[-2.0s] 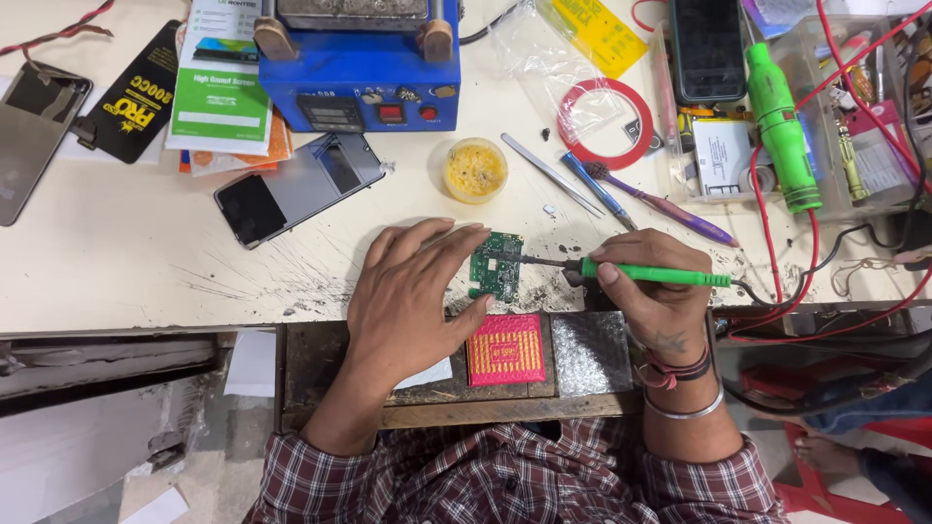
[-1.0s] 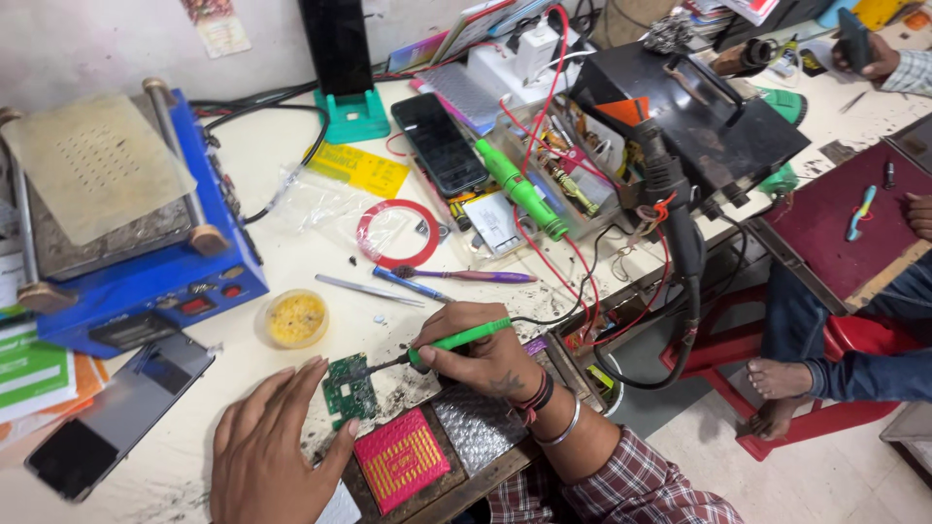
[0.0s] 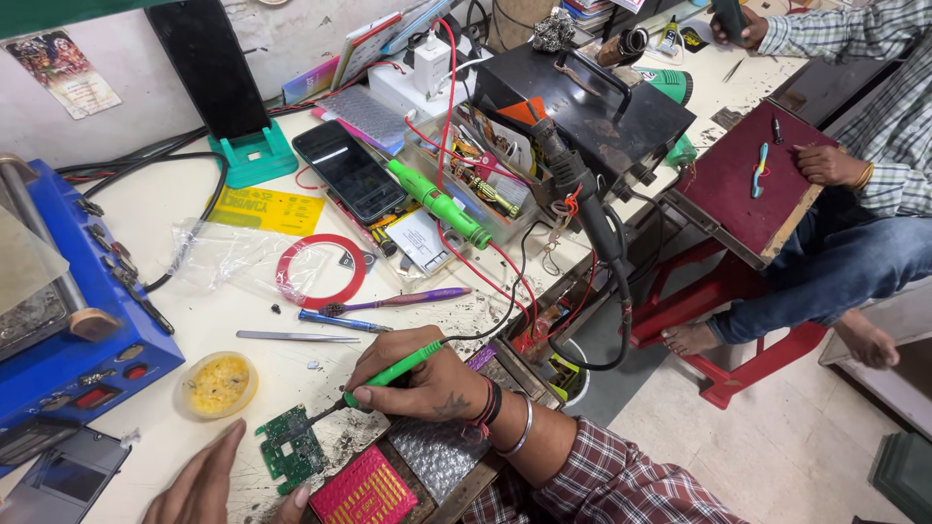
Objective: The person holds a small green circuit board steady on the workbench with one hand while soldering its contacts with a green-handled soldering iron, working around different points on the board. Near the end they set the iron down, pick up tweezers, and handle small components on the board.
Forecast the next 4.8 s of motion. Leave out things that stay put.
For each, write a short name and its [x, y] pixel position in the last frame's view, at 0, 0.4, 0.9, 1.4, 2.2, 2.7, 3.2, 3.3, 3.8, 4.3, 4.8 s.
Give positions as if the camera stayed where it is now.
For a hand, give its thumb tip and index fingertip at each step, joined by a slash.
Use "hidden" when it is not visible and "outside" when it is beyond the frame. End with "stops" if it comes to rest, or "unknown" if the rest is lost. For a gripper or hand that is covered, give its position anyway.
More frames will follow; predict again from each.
green-handled soldering iron: [379, 380] [360, 380] [298, 466] [264, 495] [239, 505] [257, 523] [294, 453] [282, 457] [160, 519] outside outside
left hand: [291, 493]/[231, 430] [290, 491]/[233, 427] outside/[145, 521] outside outside outside outside/[161, 494] outside/[151, 502] outside outside outside
right hand: [361, 398]/[356, 391] [342, 395]/[338, 390] [280, 479]/[277, 474] [246, 501]/[242, 496] [219, 520]/[213, 511] outside [266, 476]/[262, 466] [256, 479]/[259, 469] outside outside outside

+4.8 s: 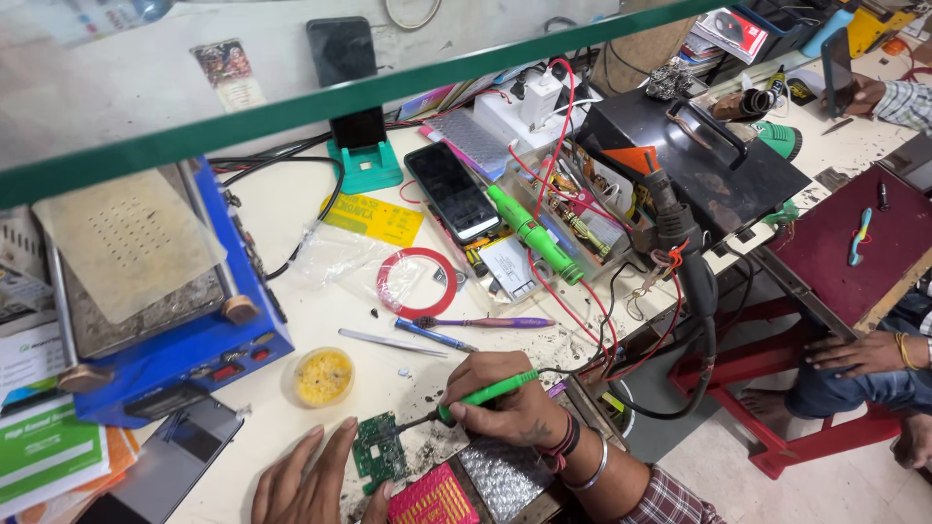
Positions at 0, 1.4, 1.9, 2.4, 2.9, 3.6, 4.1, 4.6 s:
green-handled soldering iron: [469, 400] [600, 416] [564, 439] [560, 417] [582, 400] [514, 391] [508, 382] [537, 419]
left hand: [381, 485]/[347, 422] [486, 491]/[457, 430] [467, 515]/[431, 445] [467, 501]/[436, 427] [497, 482]/[461, 414] [436, 461]/[403, 406] [432, 450]/[401, 399] [442, 494]/[411, 426]
right hand: [453, 410]/[451, 405] [589, 426]/[582, 422] [555, 448]/[547, 442] [549, 427]/[545, 418] [567, 406]/[563, 406] [501, 391]/[498, 387] [497, 384]/[494, 380] [525, 426]/[517, 421]

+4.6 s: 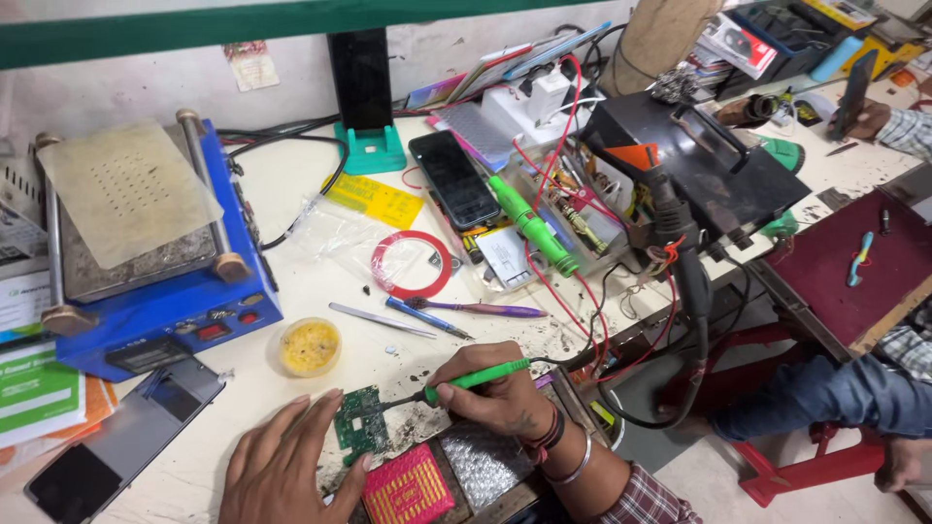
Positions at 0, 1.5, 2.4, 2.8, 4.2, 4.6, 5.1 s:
green-handled soldering iron: [456, 384] [462, 377] [454, 370] [441, 370] [449, 364] stops
left hand: [358, 464]/[334, 390] [364, 461]/[338, 389] [357, 443]/[327, 383] [353, 440]/[321, 382] [358, 443]/[326, 382] stops
right hand: [442, 389]/[436, 385] [447, 385]/[443, 382] [442, 371]/[437, 369] [428, 371]/[427, 367] [437, 365]/[433, 362] stops

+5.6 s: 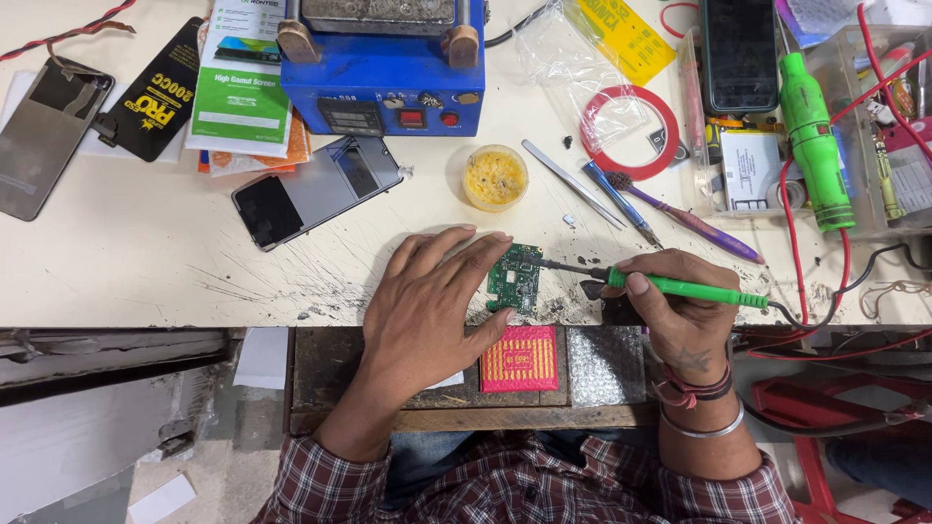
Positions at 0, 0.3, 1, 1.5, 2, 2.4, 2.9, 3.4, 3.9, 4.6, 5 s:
green-handled soldering iron: [647, 282] [657, 273] [665, 272] stops
left hand: [509, 315]/[501, 237] [515, 312]/[505, 233] [522, 313]/[512, 232] stops
right hand: [632, 276]/[627, 270] [640, 268]/[637, 260] [649, 266]/[644, 257] stops

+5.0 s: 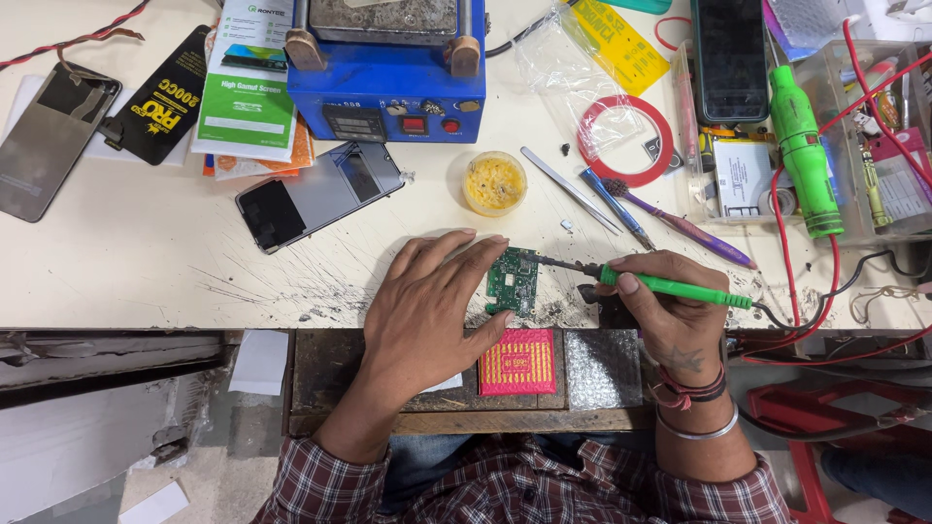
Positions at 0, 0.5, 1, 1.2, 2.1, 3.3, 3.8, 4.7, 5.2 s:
green-handled soldering iron: [636, 281] [637, 281] [638, 284] [636, 277] [636, 278] [650, 272] [646, 271] [661, 273] [663, 273]
right hand: [622, 276]/[617, 268] [622, 279]/[617, 268] [623, 280]/[618, 271] [623, 276]/[618, 268] [622, 274]/[617, 265] [635, 269]/[631, 259] [633, 268]/[627, 258] [651, 264]/[646, 261] [653, 266]/[648, 261]

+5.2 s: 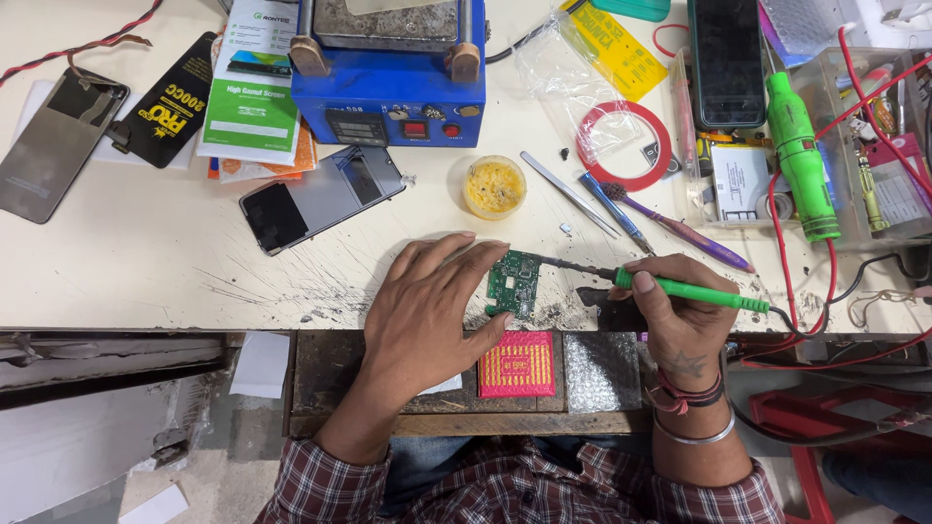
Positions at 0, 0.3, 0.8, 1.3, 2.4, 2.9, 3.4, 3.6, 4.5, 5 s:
green-handled soldering iron: [648, 282] [648, 284] [648, 284] [648, 284] [646, 284] [646, 285] [644, 285] [642, 280] [646, 361] [652, 398]
left hand: [505, 319]/[497, 244] [506, 319]/[498, 244] [506, 320]/[498, 245] [506, 319]/[497, 244] [506, 314]/[498, 241] [506, 316]/[498, 242] [506, 314]/[498, 241] [502, 315]/[493, 237] [485, 435]/[474, 332] [482, 484]/[469, 381]
right hand: [638, 275]/[633, 270] [638, 274]/[633, 271] [640, 274]/[634, 271] [638, 274]/[632, 271] [633, 275]/[629, 270] [632, 278]/[627, 272] [630, 278]/[625, 271] [631, 274]/[624, 267] [628, 358]/[619, 344] [625, 395]/[624, 376]

